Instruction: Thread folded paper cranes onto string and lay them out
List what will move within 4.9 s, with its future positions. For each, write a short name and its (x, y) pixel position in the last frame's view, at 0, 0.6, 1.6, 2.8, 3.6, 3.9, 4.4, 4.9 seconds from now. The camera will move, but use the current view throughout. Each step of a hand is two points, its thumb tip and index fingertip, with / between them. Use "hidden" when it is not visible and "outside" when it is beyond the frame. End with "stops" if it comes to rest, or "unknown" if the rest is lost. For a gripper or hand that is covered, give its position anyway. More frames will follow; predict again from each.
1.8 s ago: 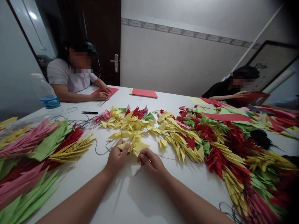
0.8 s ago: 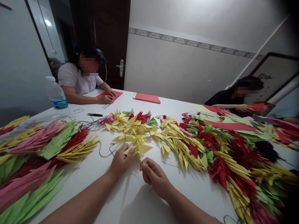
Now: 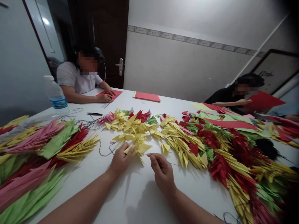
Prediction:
string of yellow paper cranes: (139, 148) (139, 148) (139, 148) (165, 163) (154, 116) (151, 127) (140, 174) (137, 179)
left hand: (133, 146)/(130, 154) (134, 147)/(130, 154) (134, 147)/(130, 154) (136, 155)/(135, 149) (125, 154)/(143, 148) (131, 160)/(136, 153) (101, 168)/(99, 169) (102, 159)/(100, 150)
right hand: (151, 157)/(146, 157) (158, 151)/(152, 155) (152, 156)/(154, 164) (202, 135)/(198, 137) outside/(201, 11) (234, 29)/(224, 42) (200, 145)/(195, 149) (187, 161)/(187, 166)

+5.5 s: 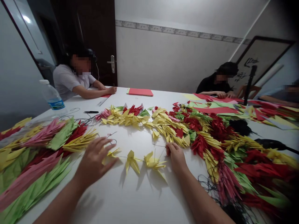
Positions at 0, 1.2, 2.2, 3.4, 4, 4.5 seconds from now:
string of yellow paper cranes: (132, 160) (128, 156) (133, 157) (125, 156) (128, 156) (128, 157)
left hand: (117, 158)/(118, 146) (136, 152)/(136, 152) (132, 152)/(129, 139) (94, 150)/(93, 147) (99, 140)/(100, 141) (103, 161)/(105, 151)
right hand: (166, 141)/(167, 148) (155, 148)/(158, 155) (162, 142)/(162, 148) (165, 140)/(165, 146) stops

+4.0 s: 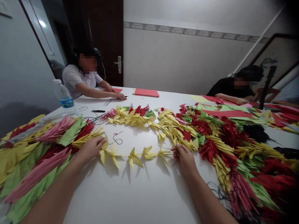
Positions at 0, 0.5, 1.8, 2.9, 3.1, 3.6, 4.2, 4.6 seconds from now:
string of yellow paper cranes: (134, 157) (134, 157) (132, 160) (132, 160) (133, 161) (132, 151) stops
left hand: (106, 138)/(106, 140) (109, 160)/(111, 150) (106, 151)/(114, 142) (107, 148)/(107, 150) (106, 147)/(105, 151) (103, 142)/(102, 147) (104, 140)/(103, 137) (103, 152)/(102, 140)

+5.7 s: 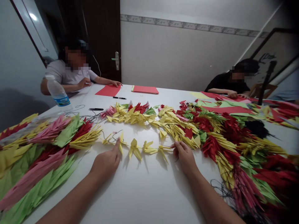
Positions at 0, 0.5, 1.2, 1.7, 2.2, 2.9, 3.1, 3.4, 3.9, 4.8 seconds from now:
string of yellow paper cranes: (134, 147) (134, 146) (134, 142) stops
left hand: (117, 153)/(118, 139) (131, 159)/(132, 147) (147, 157)/(145, 143) (161, 166)/(161, 148) (160, 161)/(157, 142) (112, 149)/(102, 136) (113, 150)/(102, 137) (114, 148)/(103, 135) (124, 149)/(117, 136) (135, 154)/(130, 141)

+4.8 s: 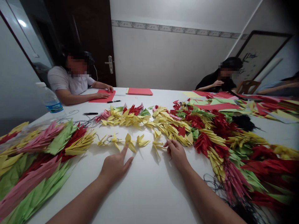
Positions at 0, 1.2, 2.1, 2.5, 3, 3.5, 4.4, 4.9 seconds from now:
left hand: (130, 156)/(126, 143) (163, 161)/(156, 143) (115, 153)/(112, 139) (106, 151)/(98, 137) (107, 153)/(98, 140) (121, 153)/(114, 138) (129, 154)/(127, 142) (142, 157)/(140, 142)

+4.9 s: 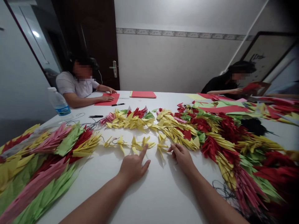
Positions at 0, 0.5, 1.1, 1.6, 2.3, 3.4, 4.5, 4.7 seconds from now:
left hand: (147, 161)/(144, 145) (151, 160)/(147, 146) (165, 168)/(160, 149) (165, 170)/(161, 150) (140, 162)/(144, 163) (108, 147)/(109, 138) (107, 147)/(102, 138) (107, 147)/(104, 140)

